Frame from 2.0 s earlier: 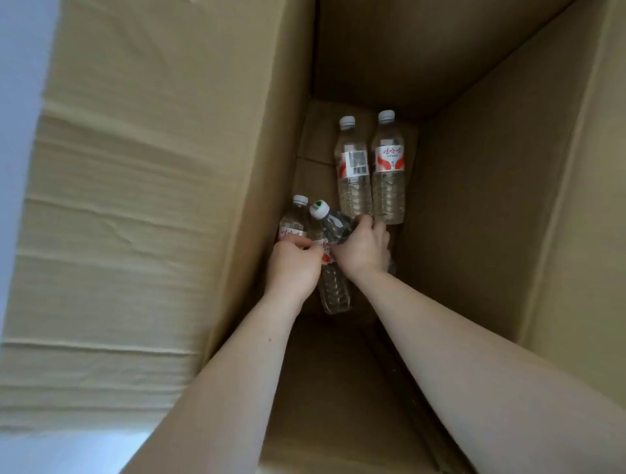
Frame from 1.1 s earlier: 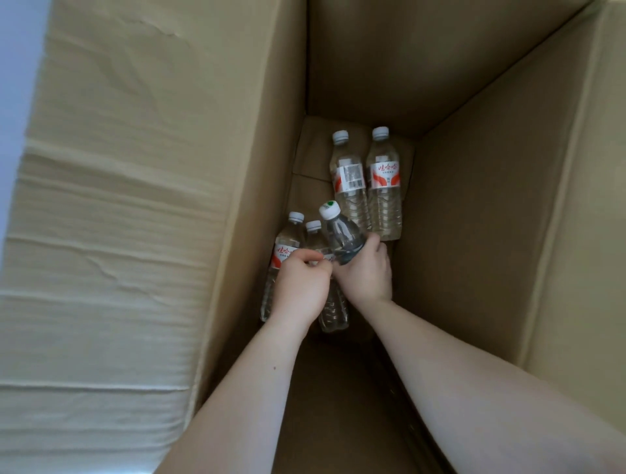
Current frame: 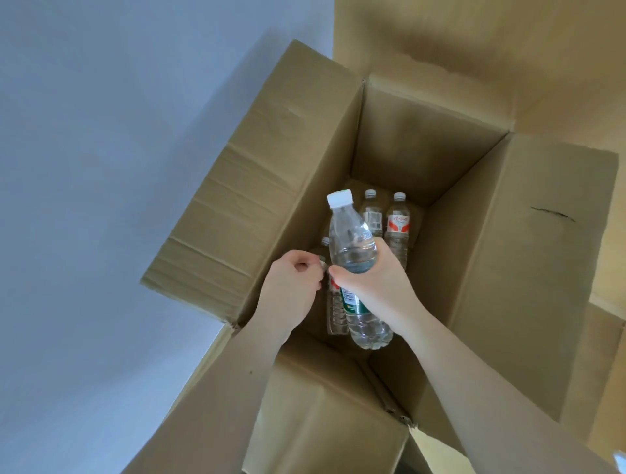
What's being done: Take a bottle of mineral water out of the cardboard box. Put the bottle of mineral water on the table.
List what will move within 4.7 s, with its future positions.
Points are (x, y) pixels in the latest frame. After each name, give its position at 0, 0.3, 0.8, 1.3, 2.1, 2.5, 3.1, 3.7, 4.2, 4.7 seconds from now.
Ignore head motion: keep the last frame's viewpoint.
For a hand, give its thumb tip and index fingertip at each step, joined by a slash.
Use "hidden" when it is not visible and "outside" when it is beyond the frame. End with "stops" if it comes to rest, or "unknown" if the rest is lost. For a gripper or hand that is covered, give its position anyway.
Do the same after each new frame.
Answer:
clear water bottle with green label: (358, 274) (343, 278) (224, 324) outside outside outside outside outside hidden hidden
left hand: (312, 262)/(321, 259) (285, 275)/(294, 273) (148, 333)/(159, 323) outside outside outside outside outside unknown
right hand: (325, 267)/(346, 246) (313, 277)/(328, 248) (174, 338)/(208, 283) outside/(7, 439) outside outside outside unknown

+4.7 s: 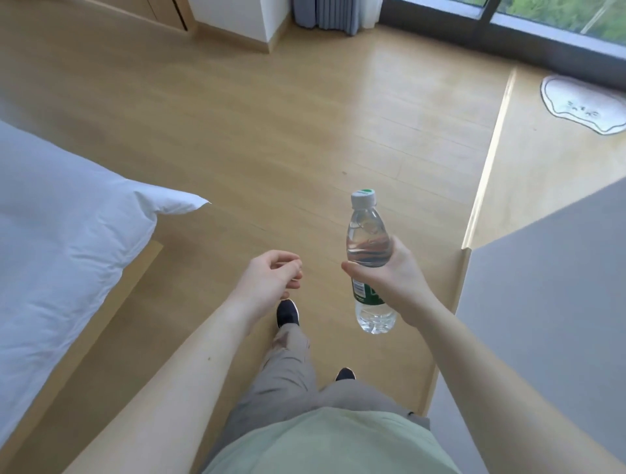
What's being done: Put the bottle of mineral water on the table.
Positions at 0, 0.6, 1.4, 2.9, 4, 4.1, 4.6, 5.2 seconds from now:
clear water bottle with green label: (370, 265) (274, 126) (213, 25) outside outside outside outside outside
left hand: (296, 259)/(299, 258) (220, 140)/(224, 142) (161, 46)/(166, 48) outside outside outside outside outside
right hand: (344, 265)/(361, 244) (251, 126)/(270, 120) (193, 24)/(207, 26) outside outside outside outside outside

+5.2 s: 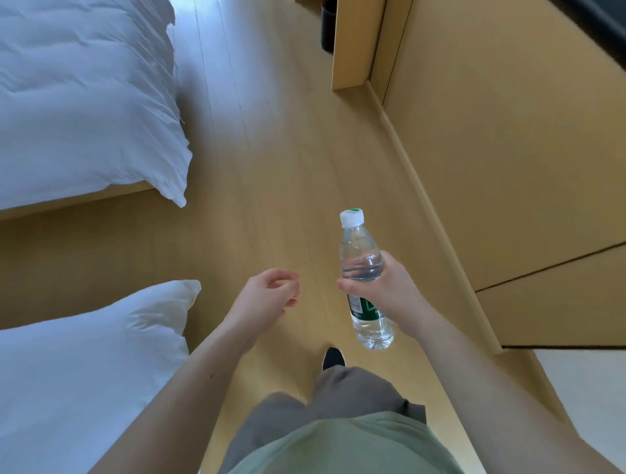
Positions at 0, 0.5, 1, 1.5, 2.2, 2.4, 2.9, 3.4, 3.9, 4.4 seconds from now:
clear water bottle with green label: (364, 281) (335, 184) (304, 88) (297, 48) outside outside outside outside outside outside
left hand: (294, 284)/(301, 279) (287, 186)/(293, 185) (253, 100)/(259, 100) (254, 47)/(258, 48) outside outside outside outside outside outside
right hand: (337, 284)/(351, 263) (313, 183)/(327, 175) (285, 87)/(299, 83) (281, 47)/(293, 47) outside outside outside outside outside outside

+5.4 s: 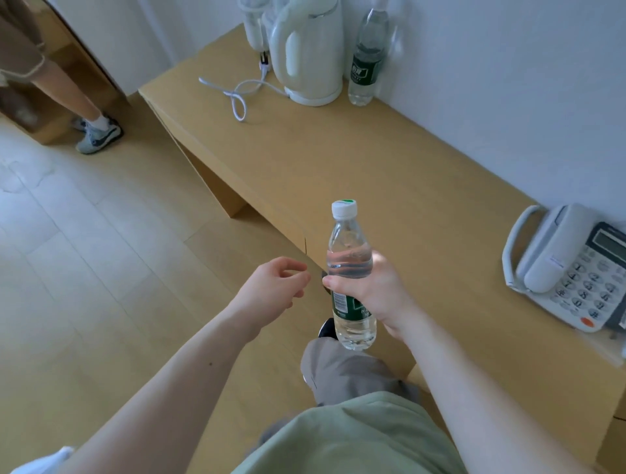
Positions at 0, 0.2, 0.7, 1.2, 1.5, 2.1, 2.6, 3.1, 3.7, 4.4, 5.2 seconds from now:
clear water bottle with green label: (350, 278) (350, 243) (354, 196) (320, 126) (325, 106) (332, 103) (329, 116) (331, 117) (331, 117) hidden hidden
left hand: (306, 270)/(308, 267) (310, 235)/(311, 234) (321, 180)/(323, 181) (303, 127)/(306, 130) (306, 120)/(310, 122) (304, 110)/(311, 114) (307, 127)/(312, 130) (303, 160)/(307, 165) (352, 217)/(355, 221) (445, 448)/(444, 447) outside
right hand: (325, 283)/(335, 261) (323, 246)/(334, 230) (329, 189)/(351, 186) (297, 119)/(329, 128) (300, 104)/(334, 109) (309, 106)/(342, 101) (297, 113)/(340, 122) (309, 134)/(349, 154) (368, 241)/(364, 241) outside outside

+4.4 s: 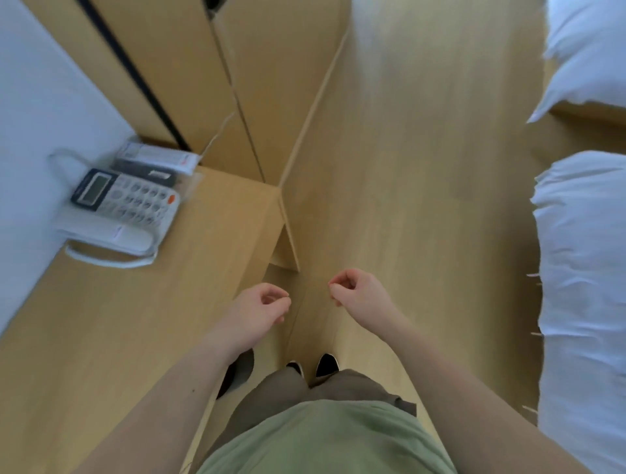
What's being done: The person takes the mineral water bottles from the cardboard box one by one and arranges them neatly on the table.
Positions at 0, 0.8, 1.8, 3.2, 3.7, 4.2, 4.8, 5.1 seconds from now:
left hand: (290, 298)/(291, 297) (380, 160)/(382, 162) (496, 27)/(494, 30) outside outside outside outside outside
right hand: (333, 287)/(327, 288) (423, 175)/(415, 174) (528, 34)/(524, 35) outside outside outside outside outside

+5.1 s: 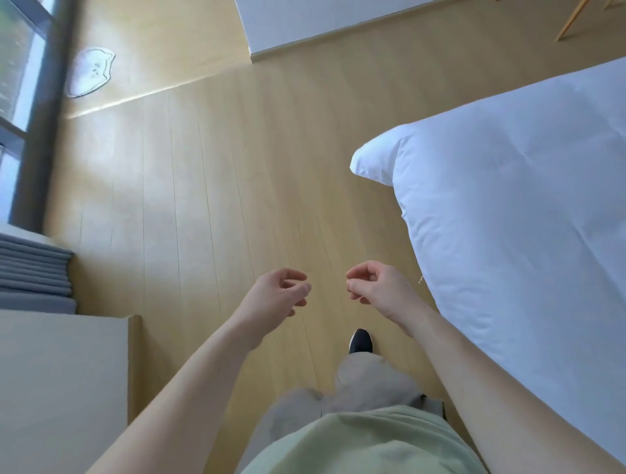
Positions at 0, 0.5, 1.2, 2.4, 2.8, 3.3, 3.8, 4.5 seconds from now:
left hand: (308, 282)/(307, 279) (316, 170)/(313, 167) (290, 50)/(290, 51) outside outside outside outside outside
right hand: (348, 282)/(346, 279) (355, 171)/(353, 169) (321, 51)/(321, 50) outside outside outside outside outside

